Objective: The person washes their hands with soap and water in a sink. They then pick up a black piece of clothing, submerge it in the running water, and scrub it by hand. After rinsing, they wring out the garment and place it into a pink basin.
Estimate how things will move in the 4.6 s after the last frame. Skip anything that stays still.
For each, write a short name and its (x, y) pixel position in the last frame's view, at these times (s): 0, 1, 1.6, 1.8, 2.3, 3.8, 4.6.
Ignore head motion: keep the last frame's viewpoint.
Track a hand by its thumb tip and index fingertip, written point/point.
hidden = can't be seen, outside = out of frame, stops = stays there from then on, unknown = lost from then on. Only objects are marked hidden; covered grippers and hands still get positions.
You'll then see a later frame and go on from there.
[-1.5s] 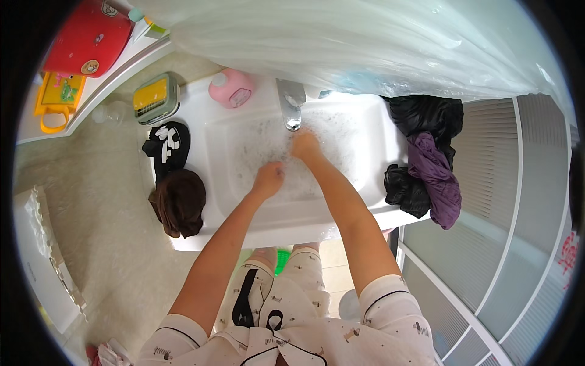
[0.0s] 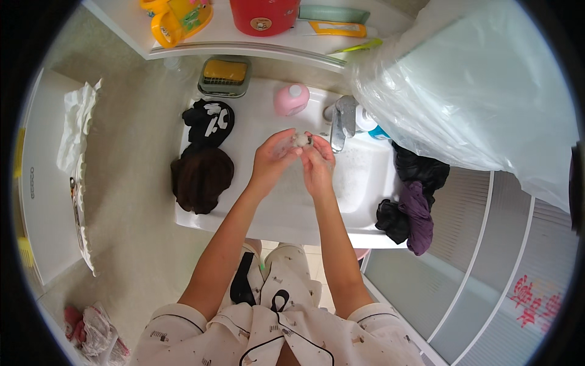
metal drain stopper: (303, 140) (326, 180) (324, 172) (305, 153) (314, 108) hidden hidden
blue soap pump bottle: (380, 133) (380, 133) (380, 133) (380, 133) (380, 133) (352, 173) (333, 184)
left hand: (295, 150)/(293, 134) (312, 179)/(310, 170) (312, 172)/(312, 163) (285, 171)/(287, 167) (260, 187)/(263, 185) (326, 178)/(315, 149) (308, 185)/(291, 167)
right hand: (309, 146)/(314, 137) (327, 189)/(337, 182) (333, 177)/(330, 173) (316, 154)/(310, 154) (308, 124)/(306, 121) (338, 176)/(345, 162) (359, 131)/(373, 123)

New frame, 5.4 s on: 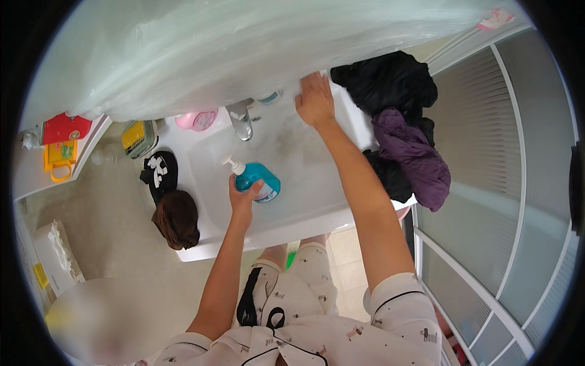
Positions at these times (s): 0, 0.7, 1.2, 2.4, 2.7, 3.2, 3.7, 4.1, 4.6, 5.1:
blue soap pump bottle: (258, 181) (231, 169) (249, 187) (243, 191) (244, 184) (246, 187) (240, 183) (243, 177) (274, 175) (294, 151)
left hand: (259, 181)/(243, 171) (229, 166)/(239, 163) (229, 173)/(248, 171) (231, 164)/(237, 165) (229, 156)/(236, 161) (247, 167)/(245, 161) (242, 176)/(229, 169) (234, 172)/(231, 167) (263, 175)/(268, 162) (282, 156)/(278, 147)
right hand: (301, 97)/(301, 76) (238, 181)/(240, 170) (279, 150)/(280, 148) (281, 152)/(279, 154) (285, 150)/(287, 149) (266, 168)/(261, 173) (290, 139)/(292, 140) (251, 193)/(266, 172) (270, 201)/(287, 168) (285, 170)/(308, 138)

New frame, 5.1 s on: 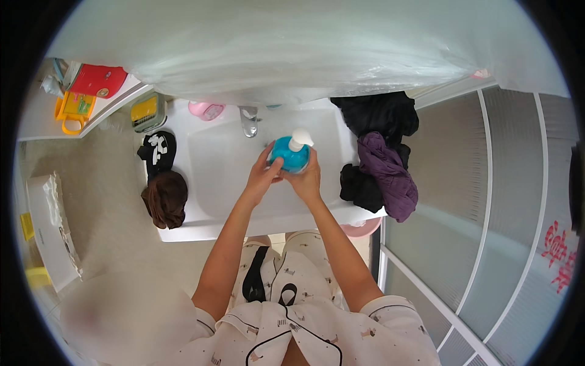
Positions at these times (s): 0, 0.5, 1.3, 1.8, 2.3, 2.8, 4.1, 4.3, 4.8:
blue soap pump bottle: (291, 154) (314, 103) (302, 92) stops
chrome faucet handle: (248, 112) (248, 112) (245, 95) (254, 93) stops
left hand: (278, 156)/(275, 148) (253, 169)/(258, 167) (252, 142)/(260, 140) (249, 127)/(257, 134) (284, 158)/(278, 145) (250, 152)/(245, 138) (236, 164)/(228, 151) (264, 169)/(262, 154) (239, 192)/(232, 175)
right hand: (278, 169)/(303, 145) (300, 105)/(323, 94) (264, 118)/(262, 105) (263, 119)/(261, 127) (286, 130)/(284, 141) (286, 116)/(285, 129) (269, 160)/(263, 144) (296, 155)/(303, 139) (271, 160)/(269, 145)

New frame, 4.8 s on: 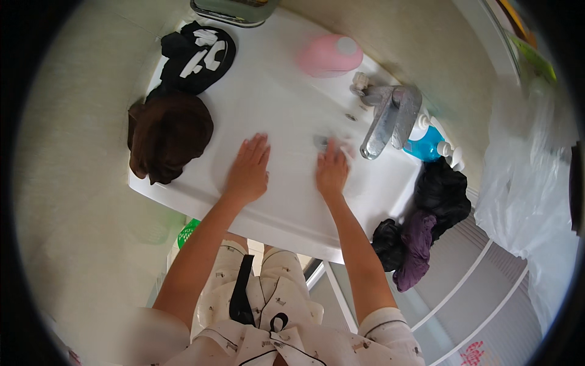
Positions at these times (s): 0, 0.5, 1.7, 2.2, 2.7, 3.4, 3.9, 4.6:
left hand: (264, 170)/(266, 145) (264, 172)/(269, 144) (266, 140)/(273, 125) (258, 153)/(265, 139) (257, 157)/(264, 148) (351, 132)/(358, 138) (353, 132)/(351, 140) (368, 133)/(374, 137)
right hand: (316, 154)/(324, 137) (323, 148)/(332, 128) (283, 148)/(295, 126) (306, 143)/(320, 123) (276, 140)/(292, 119) (390, 152)/(396, 130) (379, 151)/(370, 148) (375, 157)/(364, 152)

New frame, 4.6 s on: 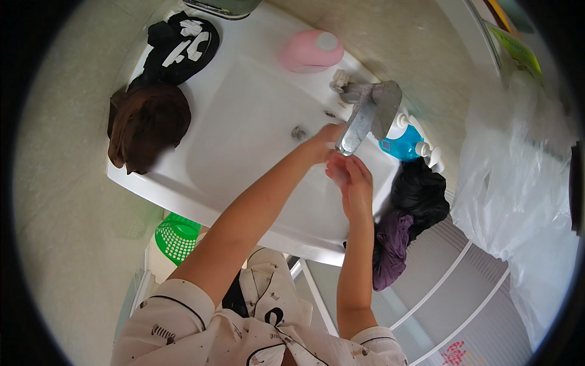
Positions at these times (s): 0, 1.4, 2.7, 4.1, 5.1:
left hand: (347, 131)/(353, 134) (236, 174)/(240, 152) unknown
right hand: (352, 153)/(341, 149) (256, 158)/(265, 134) (244, 152)/(251, 132) (266, 112)/(265, 129) (368, 140)/(355, 162)

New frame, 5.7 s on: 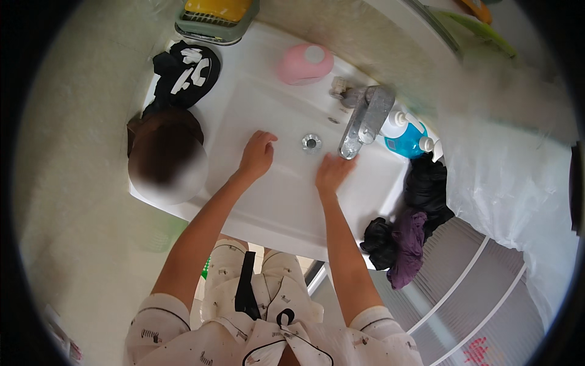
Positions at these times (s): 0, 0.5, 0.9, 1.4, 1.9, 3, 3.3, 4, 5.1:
metal drain stopper: (338, 88) (338, 88) (338, 88) (320, 123) (308, 141) (310, 141) (310, 141) (310, 141) hidden
black garment with white print: (186, 73) (186, 73) (186, 73) (186, 73) (186, 73) (186, 73) (186, 73) (185, 73) (325, 162)
left hand: (269, 144)/(274, 140) (249, 170)/(252, 167) (277, 153)/(285, 145) (318, 129)/(322, 122) (306, 142)/(305, 139) (252, 167)/(254, 167) (236, 159)/(239, 158) (191, 103)/(173, 79) (324, 143)/(314, 147)
right hand: (330, 154)/(348, 148) (301, 185)/(297, 167) (270, 158)/(278, 138) (312, 186)/(313, 178) (315, 195)/(314, 189) (299, 167)/(304, 150) (300, 166)/(306, 149) (321, 160)/(325, 147) (340, 171)/(344, 165)

